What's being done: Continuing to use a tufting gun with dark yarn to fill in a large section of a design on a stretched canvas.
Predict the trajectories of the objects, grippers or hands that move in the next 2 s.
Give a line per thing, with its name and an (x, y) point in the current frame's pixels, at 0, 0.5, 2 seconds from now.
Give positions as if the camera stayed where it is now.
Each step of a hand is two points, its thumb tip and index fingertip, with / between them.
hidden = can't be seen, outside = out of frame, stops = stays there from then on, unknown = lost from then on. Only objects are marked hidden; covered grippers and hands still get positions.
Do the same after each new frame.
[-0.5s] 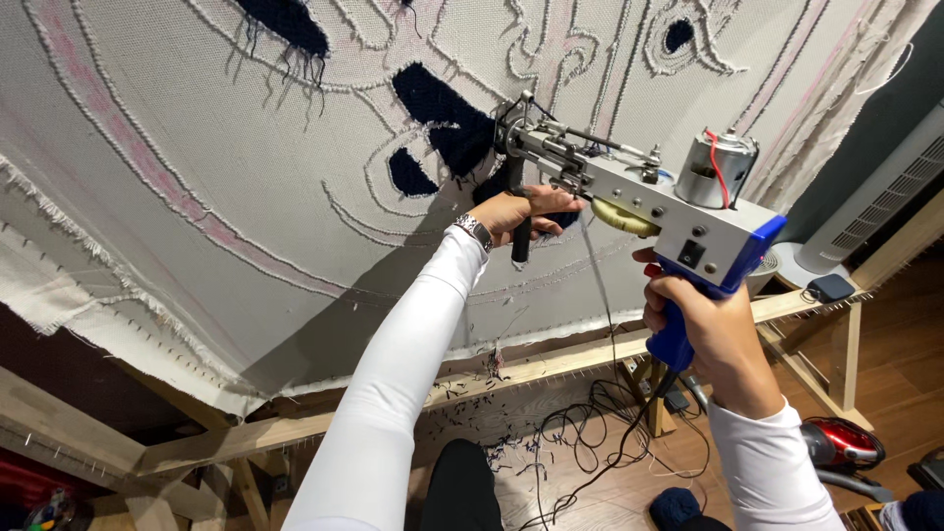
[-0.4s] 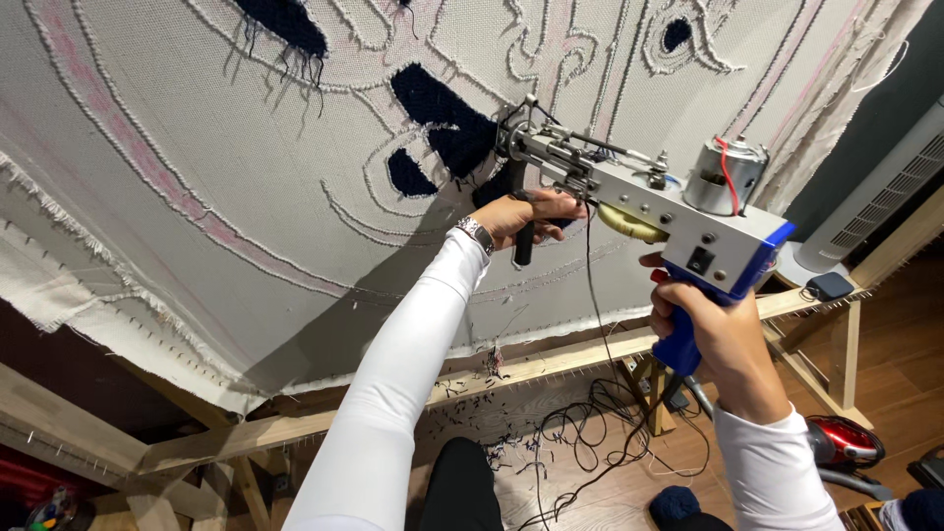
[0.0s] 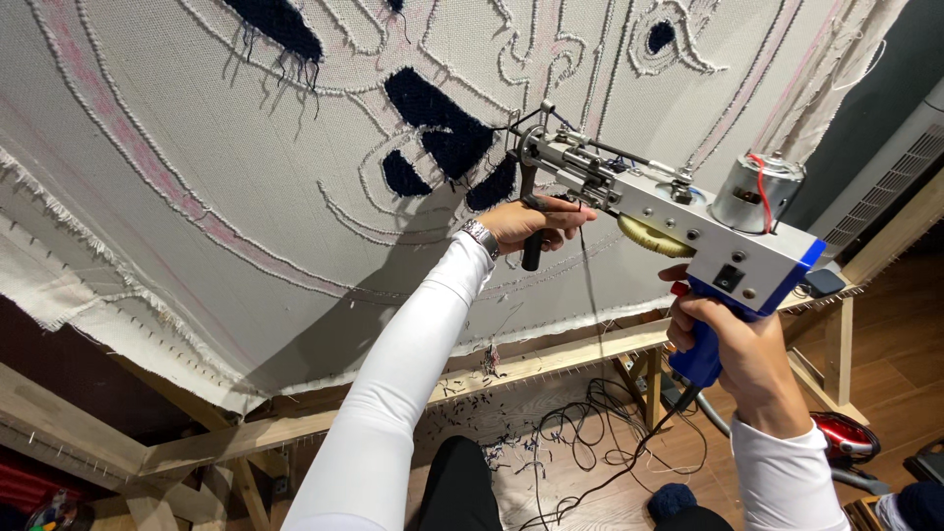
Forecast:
blue and silver tufting gun: (693, 236) (719, 239) (634, 201)
dark yarn strand: (588, 280) (575, 291) (557, 281)
left hand: (585, 227)/(600, 224) (591, 256)/(593, 251) (564, 208)/(566, 209)
right hand: (684, 306)/(665, 286) (707, 315)/(717, 294) (622, 277)/(620, 266)

